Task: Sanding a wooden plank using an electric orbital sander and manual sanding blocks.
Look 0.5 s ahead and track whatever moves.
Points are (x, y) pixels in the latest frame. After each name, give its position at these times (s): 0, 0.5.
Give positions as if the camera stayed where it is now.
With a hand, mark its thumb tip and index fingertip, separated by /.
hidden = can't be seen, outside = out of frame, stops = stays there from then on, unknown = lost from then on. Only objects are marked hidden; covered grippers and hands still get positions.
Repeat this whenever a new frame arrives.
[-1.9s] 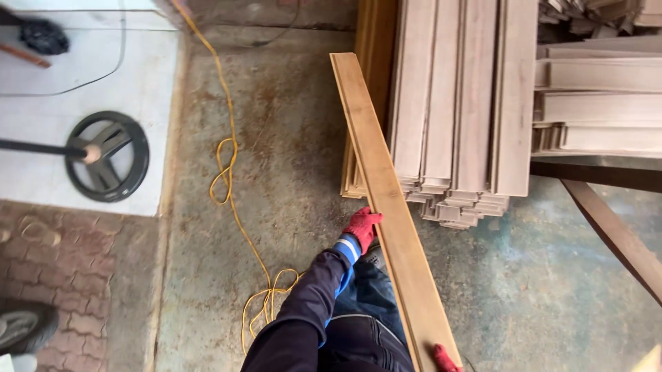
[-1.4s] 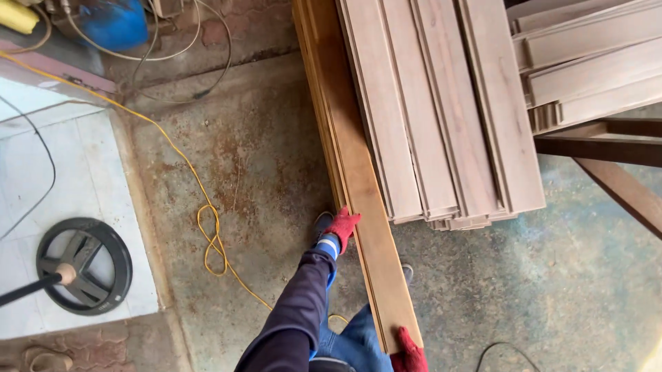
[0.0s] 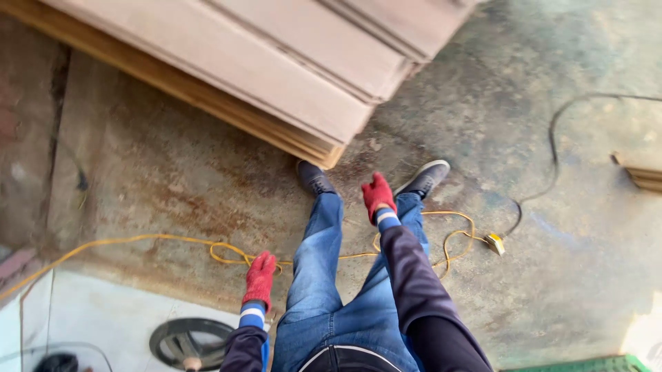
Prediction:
left hand: (273, 255)/(267, 250) (308, 243)/(302, 234)
right hand: (363, 185)/(374, 176) (449, 251)/(453, 239)

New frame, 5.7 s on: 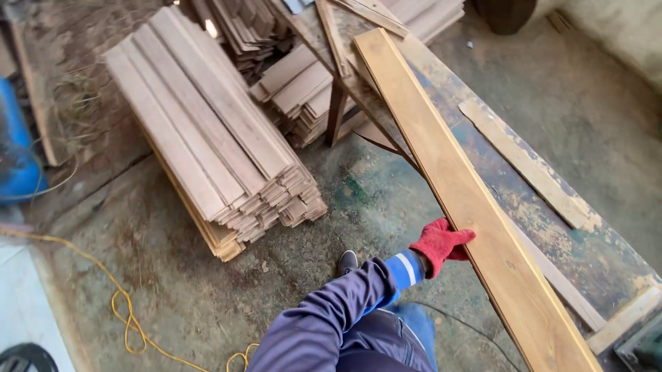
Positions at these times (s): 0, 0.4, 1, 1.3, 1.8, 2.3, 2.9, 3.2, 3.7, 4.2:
golden wooden plank: (474, 212) (502, 207) (422, 151) (449, 162) (440, 147) (433, 162) (425, 135) stops
teal electric orbital sander: (650, 353) (650, 353) (650, 353) (650, 353) (650, 353) (650, 353) outside (615, 278) (471, 158) (465, 141)
left hand: (473, 232)/(463, 229) (497, 216)/(491, 216) (453, 186)/(439, 184) (491, 206)/(479, 222) (513, 211)/(513, 179) (505, 216)/(506, 177) (557, 247)/(560, 241) (582, 269)/(571, 275) (513, 169)/(505, 186) (508, 141)/(502, 155)

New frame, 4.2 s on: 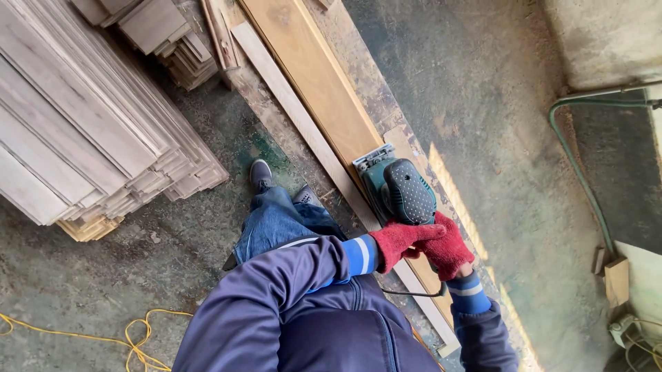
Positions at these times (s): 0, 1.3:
teal electric orbital sander: (398, 190) (314, 60)
left hand: (443, 232)/(432, 228) (353, 81)/(348, 96)
right hand: (417, 231)/(416, 224) (329, 79)/(331, 83)

